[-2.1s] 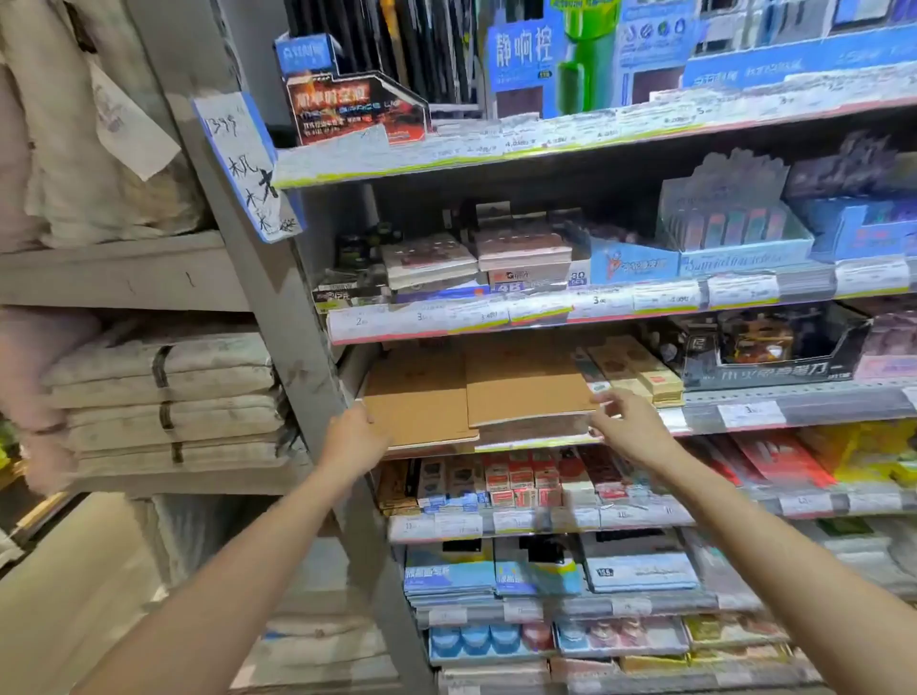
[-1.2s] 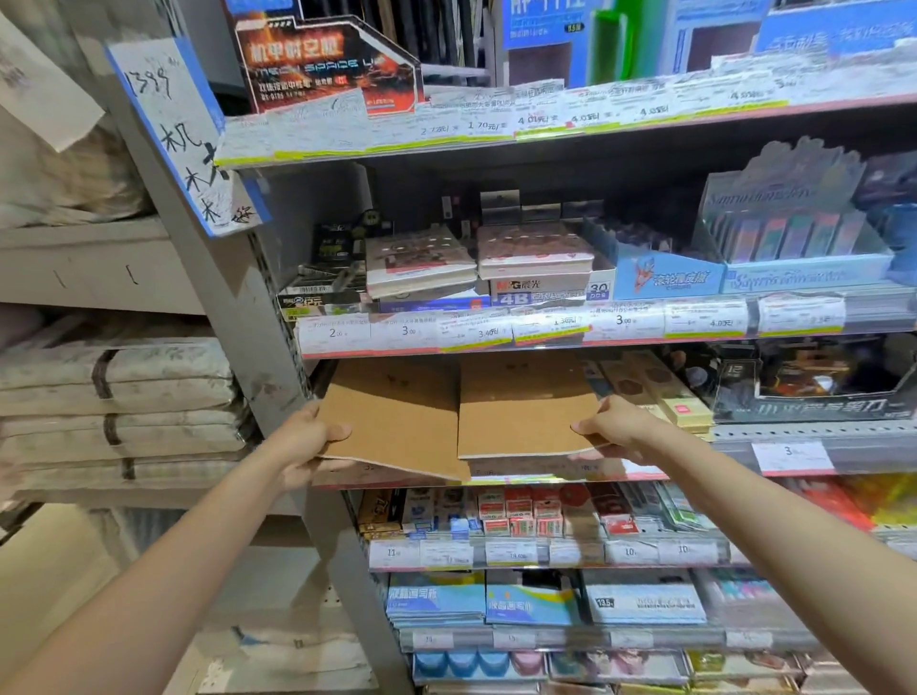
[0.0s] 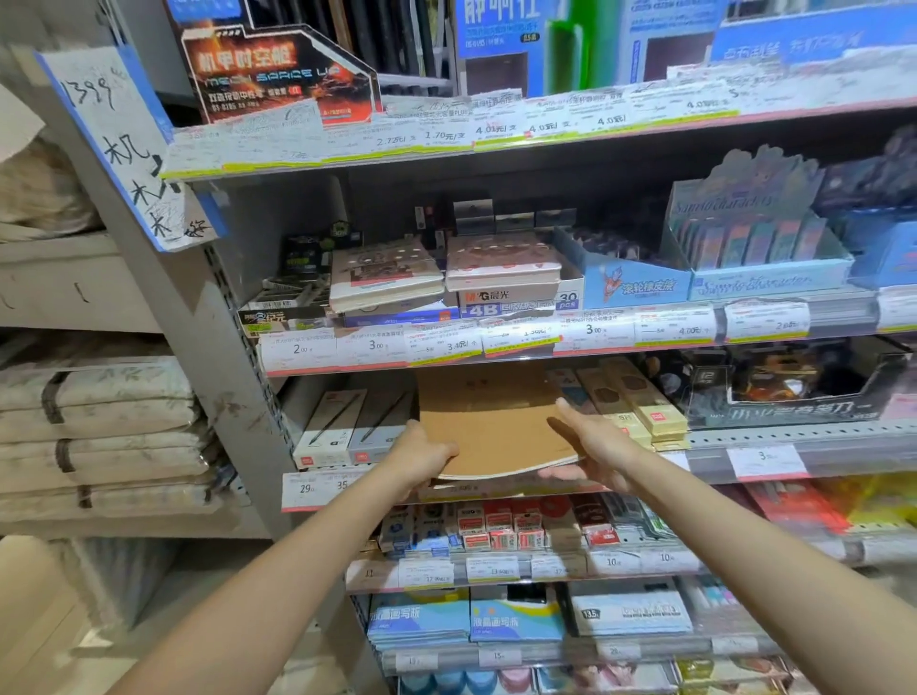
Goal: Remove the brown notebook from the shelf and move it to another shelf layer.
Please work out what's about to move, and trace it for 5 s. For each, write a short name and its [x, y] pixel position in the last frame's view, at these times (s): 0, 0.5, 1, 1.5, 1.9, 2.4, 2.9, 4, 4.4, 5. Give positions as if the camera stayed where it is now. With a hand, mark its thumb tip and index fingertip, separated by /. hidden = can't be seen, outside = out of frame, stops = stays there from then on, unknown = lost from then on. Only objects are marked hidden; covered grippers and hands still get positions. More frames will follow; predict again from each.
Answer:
stack of brown notebooks: [491, 420] [497, 420] [549, 434] [701, 485] outside outside outside outside outside outside
left hand: [456, 440]/[428, 433] [451, 433]/[439, 443] [498, 445]/[492, 427] [617, 485]/[616, 456] [845, 528]/[852, 498] outside outside outside outside outside
right hand: [547, 407]/[549, 418] [556, 433]/[550, 405] [616, 466]/[607, 438] [793, 533]/[775, 505] outside outside outside outside outside outside

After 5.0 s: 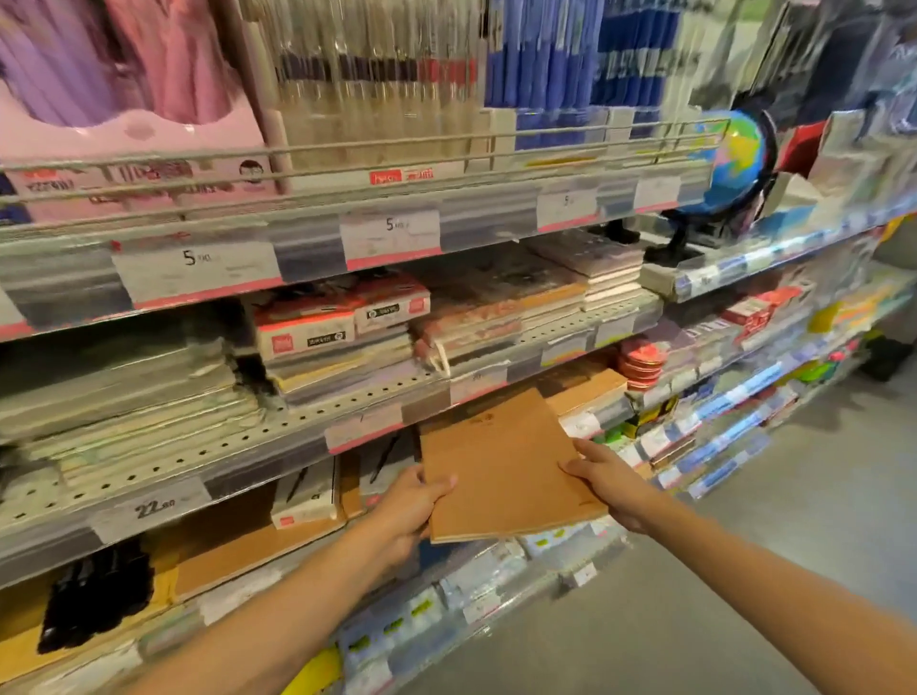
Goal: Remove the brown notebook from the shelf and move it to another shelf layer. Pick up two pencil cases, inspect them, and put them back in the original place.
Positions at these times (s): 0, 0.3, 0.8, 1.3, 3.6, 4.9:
stack of brown notebooks: [502, 467] [517, 434] [515, 423] [510, 416] [512, 411] hidden
white pen box: [307, 490] [307, 490] [307, 490] [307, 490] [328, 490] outside
gray pen box: [387, 464] [387, 464] [387, 464] [387, 464] [379, 469] outside
left hand: [459, 477]/[452, 469] [486, 445]/[471, 438] [522, 456]/[476, 432] [499, 437]/[470, 433] [342, 484]/[311, 498] outside
right hand: [562, 459]/[546, 446] [558, 417]/[548, 406] [544, 407]/[544, 405] [542, 428]/[538, 395] [372, 477]/[409, 463] outside

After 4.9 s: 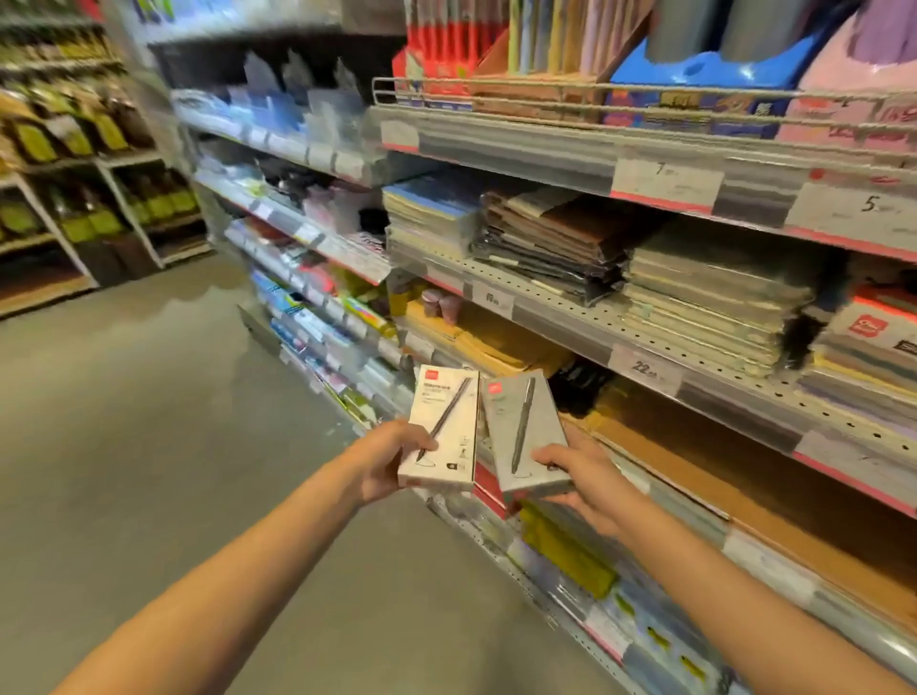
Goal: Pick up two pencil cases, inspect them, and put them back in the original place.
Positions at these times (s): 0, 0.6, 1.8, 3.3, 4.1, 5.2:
white pen box: [441, 426] [162, 340] [77, 199] [206, 155] [208, 148] [195, 137]
gray pen box: [524, 431] [266, 321] [137, 196] [201, 149] [208, 151] [197, 142]
left hand: [435, 454]/[452, 432] [151, 359]/[159, 342] [67, 200]/[80, 198] [200, 148]/[207, 148] [205, 169]/[218, 151] [198, 149]/[212, 143]
right hand: [529, 455]/[527, 430] [268, 338]/[268, 333] [136, 203]/[139, 203] [202, 154]/[212, 159] [211, 150]/[227, 156] [201, 150]/[216, 143]

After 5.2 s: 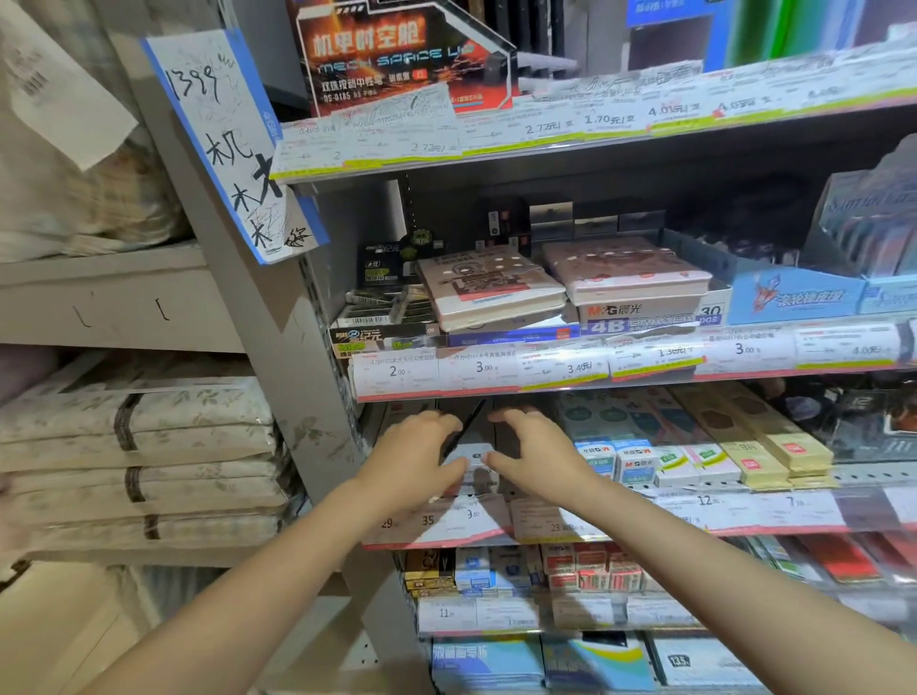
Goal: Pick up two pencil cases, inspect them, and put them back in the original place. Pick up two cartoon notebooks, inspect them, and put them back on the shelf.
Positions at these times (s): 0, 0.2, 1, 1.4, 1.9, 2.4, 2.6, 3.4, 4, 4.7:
white pen box: [405, 426] [409, 429] [427, 448] [427, 448] [427, 448] [427, 448] [427, 448] hidden hidden hidden
gray pen box: [473, 437] [490, 445] [490, 445] [490, 445] [490, 445] [490, 445] [490, 445] hidden hidden hidden
white cartoon notebook: [489, 284] [489, 284] [491, 280] [491, 282] [479, 282] [521, 322] [605, 326] outside outside outside
pink cartoon notebook: [622, 268] [622, 268] [616, 265] [619, 264] [606, 257] [701, 303] [849, 345] outside hidden hidden
left hand: [469, 455]/[464, 418] [512, 434]/[501, 425] [473, 283]/[438, 317] [479, 285]/[440, 310] [463, 283]/[462, 285] [502, 340]/[494, 315] [584, 348]/[591, 323] outside outside unknown
right hand: [481, 452]/[488, 410] [518, 427]/[516, 426] [630, 259]/[687, 271] [632, 262]/[664, 264] [615, 259]/[626, 257] [725, 326]/[732, 311] [886, 383]/[893, 359] unknown

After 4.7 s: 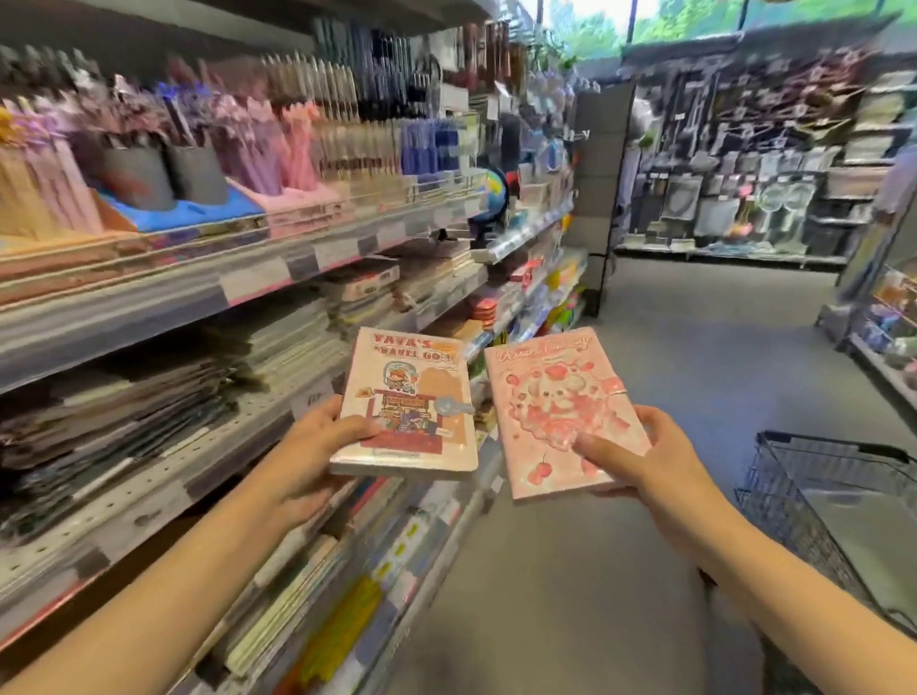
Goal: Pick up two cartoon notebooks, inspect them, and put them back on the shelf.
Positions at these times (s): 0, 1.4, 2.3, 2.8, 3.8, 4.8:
white cartoon notebook: [407, 401] [447, 265] [444, 263] [439, 261] [430, 259] [429, 258]
pink cartoon notebook: [565, 411] [470, 247] [438, 253] [441, 251] stops
left hand: [395, 440]/[386, 405] [455, 262]/[444, 260] [452, 258]/[446, 256] [450, 254]/[438, 258] [452, 264]/[427, 261] [392, 274]/[383, 280]
right hand: [572, 439]/[598, 410] [487, 240]/[488, 242] [464, 241]/[451, 229] [461, 236]/[456, 232] [455, 260]/[437, 251] [409, 264]/[394, 261]

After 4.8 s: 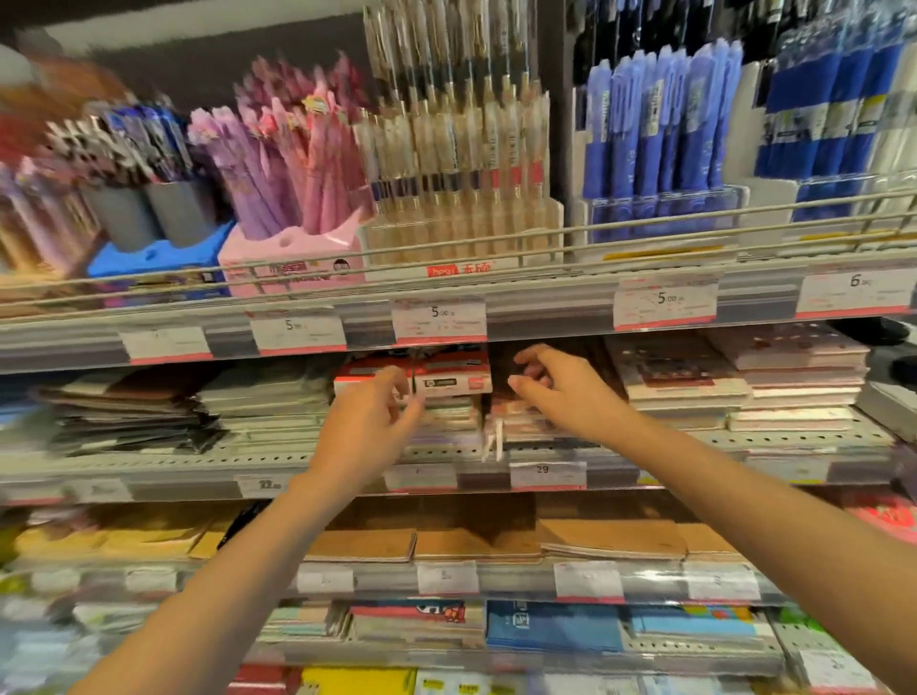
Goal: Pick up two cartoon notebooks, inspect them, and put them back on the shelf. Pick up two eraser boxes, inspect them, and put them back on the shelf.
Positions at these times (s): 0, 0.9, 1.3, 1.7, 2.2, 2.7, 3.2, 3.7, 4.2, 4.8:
orange and white box with blue cartoon: [374, 373] [376, 385] [365, 406] [262, 472] outside outside outside outside outside outside
orange and white box with blue cartoon: [451, 370] [454, 377] [449, 400] [402, 454] [86, 525] outside outside outside outside outside
left hand: [422, 387]/[411, 389] [342, 391]/[350, 401] [345, 412]/[348, 411] [232, 502]/[239, 482] outside outside outside outside outside outside
right hand: [508, 377]/[510, 356] [460, 379]/[463, 391] [452, 411]/[451, 407] [417, 480]/[410, 463] [116, 550]/[84, 537] outside outside outside outside outside

